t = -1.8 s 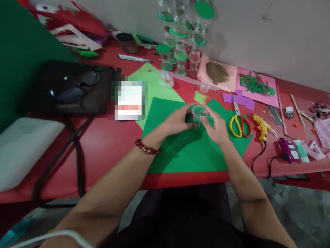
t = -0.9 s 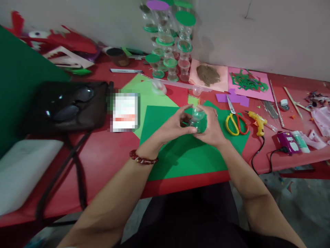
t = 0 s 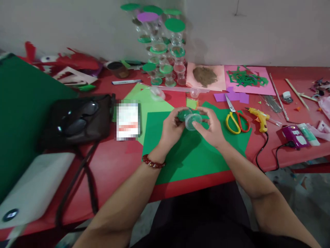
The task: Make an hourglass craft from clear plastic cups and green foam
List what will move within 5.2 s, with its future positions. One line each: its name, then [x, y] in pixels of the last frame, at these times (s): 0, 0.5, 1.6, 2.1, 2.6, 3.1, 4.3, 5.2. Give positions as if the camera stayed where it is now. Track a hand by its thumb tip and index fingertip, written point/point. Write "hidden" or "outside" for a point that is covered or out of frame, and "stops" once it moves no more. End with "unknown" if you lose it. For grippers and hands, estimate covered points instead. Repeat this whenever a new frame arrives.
left hand: [190, 123]/[188, 111] [188, 125]/[191, 111] [189, 116]/[189, 110] [190, 116]/[186, 116] [189, 118]/[183, 118] [190, 118]/[185, 117] [191, 121]/[182, 104] [167, 115]/[159, 108]
right hand: [192, 123]/[195, 109] [192, 122]/[195, 111] [192, 124]/[191, 109] [191, 126]/[187, 111] [191, 123]/[188, 108] [193, 124]/[188, 108] [202, 111]/[200, 112] [185, 135]/[183, 116]

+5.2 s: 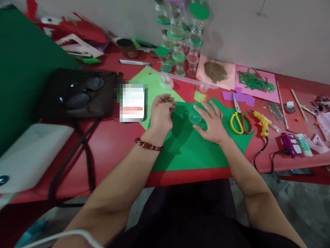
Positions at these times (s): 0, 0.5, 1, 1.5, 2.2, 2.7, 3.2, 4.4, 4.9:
clear plastic cup hourglass with green base: [195, 115] [195, 115] [195, 108] [195, 105] [201, 113] [202, 115] [200, 112] [186, 101] [197, 109]
left hand: [174, 106]/[168, 97] [186, 117]/[187, 103] [202, 117]/[195, 101] [199, 111]/[195, 98] [195, 104]/[197, 104] [198, 112]/[200, 108] [198, 112]/[201, 107] [193, 107]/[187, 102] [203, 118]/[200, 110]
right hand: [190, 128]/[191, 109] [235, 100]/[226, 99] [229, 101]/[218, 103] [205, 111]/[208, 105] [214, 106]/[205, 109] [196, 121]/[200, 105] [193, 121]/[195, 110] [204, 114]/[208, 105] [227, 116]/[226, 110]

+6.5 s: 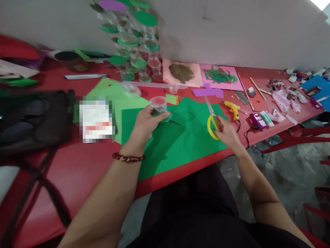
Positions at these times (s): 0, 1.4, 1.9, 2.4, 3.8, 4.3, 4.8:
clear plastic cup hourglass with green base: [159, 110] hidden [172, 114] [174, 112] [175, 114] stops
scissors with yellow and red handles: [213, 119] [202, 125] stops
yellow hot glue gun: [234, 109] [235, 101] [218, 83] outside [223, 62] [180, 97] [179, 99]
right hand: [214, 131]/[214, 116] [226, 111]/[229, 108] [211, 98]/[212, 95] [240, 33]/[241, 30] [213, 76]/[218, 88] [174, 104]/[189, 113] [172, 103]/[189, 114]

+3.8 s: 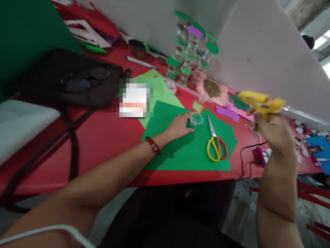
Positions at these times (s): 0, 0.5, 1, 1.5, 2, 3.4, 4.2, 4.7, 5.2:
yellow hot glue gun: [263, 104] [214, 113] [211, 113] [210, 110] [210, 110] [212, 108] [216, 110] [217, 110] [219, 111]
right hand: [254, 111]/[248, 119] [211, 117]/[213, 128] [210, 116]/[213, 128] [208, 115]/[214, 126] [207, 115]/[214, 126] [206, 111]/[213, 122] [209, 111]/[215, 123] [211, 113]/[215, 122] [211, 114]/[216, 122]

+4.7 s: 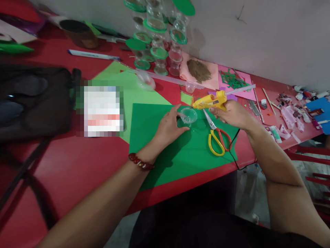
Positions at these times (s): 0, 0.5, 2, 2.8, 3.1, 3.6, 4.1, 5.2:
yellow hot glue gun: [212, 101] [214, 102] [220, 112] [218, 115] [216, 116] [213, 116] [208, 114] [203, 105]
right hand: [204, 106]/[212, 114] [205, 107]/[213, 114] [215, 120]/[223, 126] [212, 125]/[217, 128] [210, 126]/[216, 129] [205, 126]/[217, 131] [200, 124]/[208, 124] [195, 113]/[207, 120]

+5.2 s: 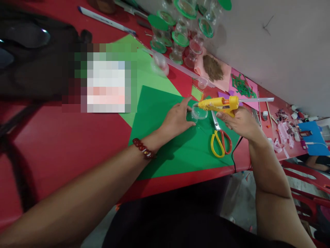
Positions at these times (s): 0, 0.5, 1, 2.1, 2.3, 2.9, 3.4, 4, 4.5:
yellow hot glue gun: [221, 105] [220, 106] [220, 104] [223, 115] [224, 117] [232, 119] [229, 120] [230, 120] [233, 114]
right hand: [214, 111]/[218, 120] [213, 114]/[217, 120] [213, 113]/[215, 119] [215, 123]/[215, 124] [217, 125]/[216, 126] [224, 128]/[225, 129] [221, 128]/[220, 128] [223, 128]/[221, 129] [229, 120]/[226, 123]

